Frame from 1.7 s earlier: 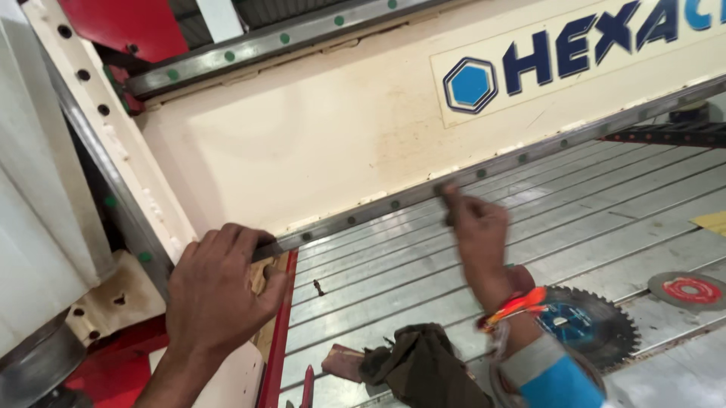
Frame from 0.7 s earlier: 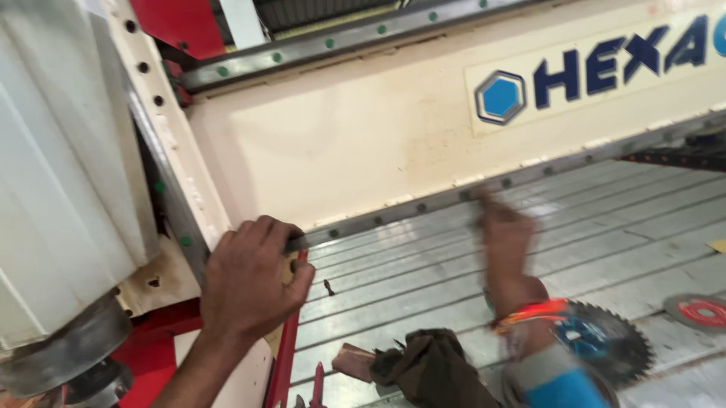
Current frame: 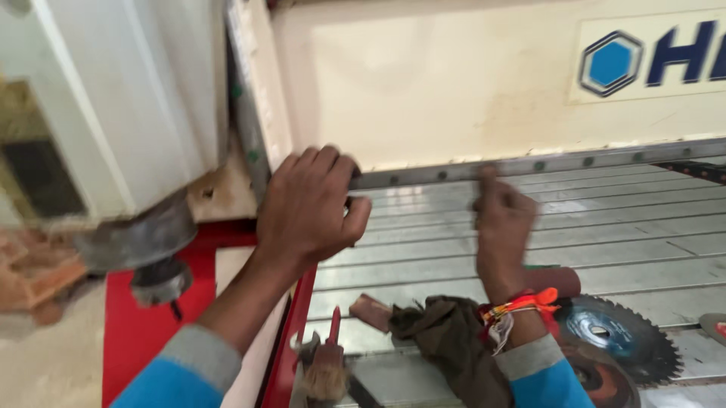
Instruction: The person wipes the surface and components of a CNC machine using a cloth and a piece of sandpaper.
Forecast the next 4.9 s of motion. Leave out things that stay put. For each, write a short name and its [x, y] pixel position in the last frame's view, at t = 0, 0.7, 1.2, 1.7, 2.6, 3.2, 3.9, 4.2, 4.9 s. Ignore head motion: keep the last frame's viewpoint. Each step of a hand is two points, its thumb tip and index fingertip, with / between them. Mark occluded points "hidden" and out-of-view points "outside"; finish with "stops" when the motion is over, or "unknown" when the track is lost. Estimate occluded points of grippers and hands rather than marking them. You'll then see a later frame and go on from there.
small dark folded sandpaper piece: [479, 202] [479, 166] [472, 168] [496, 159] [480, 167] [462, 173] [459, 178] [456, 177] [491, 174]
left hand: [356, 199]/[343, 181] [348, 206]/[332, 197] [350, 204]/[336, 196] [352, 204]/[337, 192] [354, 212]/[339, 192] [361, 216]/[345, 197] stops
right hand: [486, 174]/[474, 205] [473, 178]/[467, 162] [466, 170]/[454, 158] [482, 177]/[486, 167] [464, 187]/[469, 177] [456, 191]/[462, 180] [454, 190]/[460, 178] [451, 190]/[458, 177] [476, 188]/[490, 176]

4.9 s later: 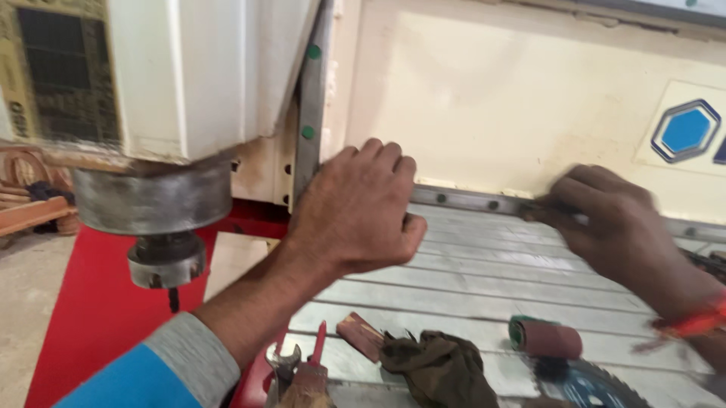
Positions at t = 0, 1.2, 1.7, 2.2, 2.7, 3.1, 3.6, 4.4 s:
small dark folded sandpaper piece: [554, 207] [510, 199] [526, 206] [518, 211] [463, 186] [452, 180] [424, 172] [430, 174]
left hand: [404, 216]/[386, 190] [397, 219]/[378, 193] [393, 215]/[374, 189] [400, 218]/[381, 197] [383, 209]/[364, 189] [380, 203]/[363, 184] [377, 199]/[360, 176] [388, 205]/[370, 179]
right hand: [531, 218]/[550, 209] [501, 216]/[515, 205] [503, 217]/[518, 208] [484, 219]/[497, 207] [445, 200]/[457, 186] [433, 190]/[453, 182] [419, 188]/[431, 176] [427, 189]/[441, 178]

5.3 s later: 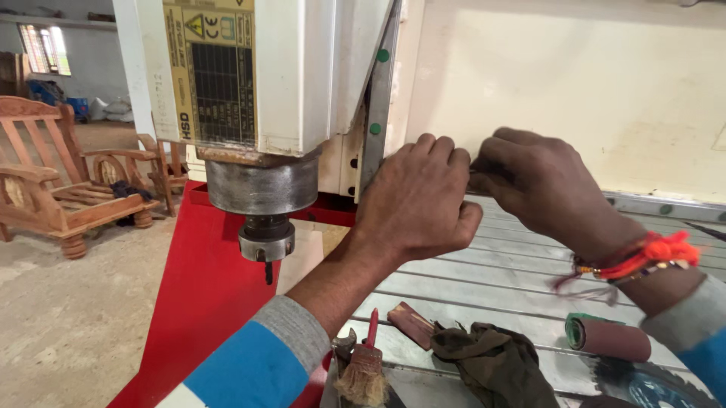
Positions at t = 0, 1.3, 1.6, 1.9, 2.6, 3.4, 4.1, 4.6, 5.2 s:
small dark folded sandpaper piece: [488, 171] [504, 168] [553, 182] [598, 196] [526, 188] [455, 169] [535, 183] [468, 177] [464, 175]
left hand: [468, 205]/[448, 181] [459, 202]/[440, 177] [466, 208]/[443, 190] [469, 208]/[447, 189] [470, 209]/[454, 193] [414, 163]/[427, 133] [438, 179]/[448, 140] [434, 184]/[443, 140] [413, 181]/[424, 130]
right hand: [483, 189]/[497, 176] [503, 184]/[519, 176] [529, 199]/[549, 191] [552, 210]/[575, 199] [510, 204]/[534, 191] [455, 182]/[469, 173] [495, 198]/[519, 186] [456, 191]/[472, 176] [451, 191]/[473, 178]

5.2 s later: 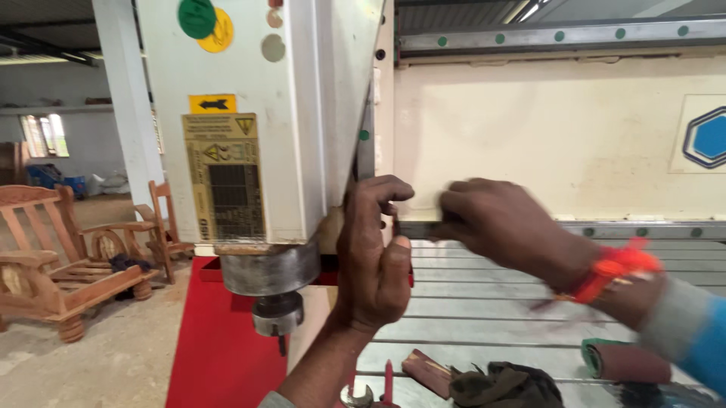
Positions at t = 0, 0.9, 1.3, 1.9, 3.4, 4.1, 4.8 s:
small dark folded sandpaper piece: [449, 219] [448, 212] [454, 211] [430, 206] [406, 213] [401, 211] [391, 205]
left hand: [403, 241]/[405, 195] [382, 240]/[383, 182] [386, 242]/[385, 181] [397, 235]/[395, 177] [398, 241]/[398, 184] [395, 243]/[395, 181] [389, 239]/[388, 180]
right hand: [440, 235]/[458, 220] [420, 225]/[440, 215] [424, 225]/[446, 214] [425, 225]/[442, 210] [415, 221]/[422, 213] [414, 220]/[419, 214] [408, 218]/[418, 208]

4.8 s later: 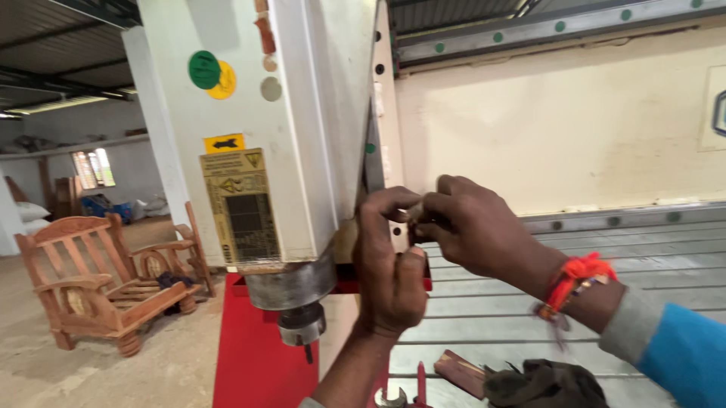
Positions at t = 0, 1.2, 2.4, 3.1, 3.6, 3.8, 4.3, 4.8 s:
small dark folded sandpaper piece: [417, 220] [633, 237] [577, 218] [603, 243] [690, 236] outside outside outside
left hand: [417, 256]/[412, 199] [483, 268]/[468, 234] [588, 248]/[569, 207] [583, 257]/[618, 233] [685, 247]/[691, 231] outside outside outside
right hand: [436, 232]/[444, 221] [592, 251]/[598, 243] [561, 227]/[591, 211] outside outside outside outside outside

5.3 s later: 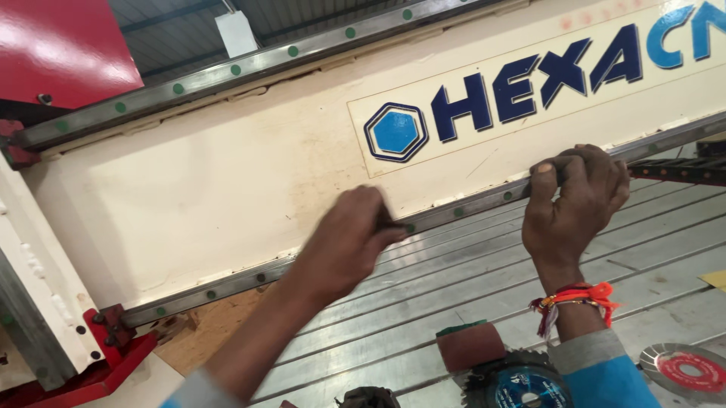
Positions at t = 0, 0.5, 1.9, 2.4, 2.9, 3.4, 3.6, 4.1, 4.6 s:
small dark folded sandpaper piece: [386, 216] [443, 206] [528, 181] [538, 178] [532, 183] [537, 181] [492, 185] [476, 198] [428, 221]
left hand: [406, 231]/[385, 217] [449, 218]/[428, 206] [535, 191]/[514, 180] [541, 190]/[521, 181] [539, 194]/[519, 187] [545, 189]/[525, 180] [518, 197]/[493, 192] [498, 207]/[476, 203] [450, 230]/[429, 224]
right hand: [544, 173]/[540, 180] [538, 175]/[541, 185] [596, 151]/[604, 155] [589, 155]/[598, 160] [592, 158]/[601, 161] [591, 153]/[599, 158] [597, 148]/[604, 153] [603, 152]/[610, 158] [603, 148]/[610, 157]

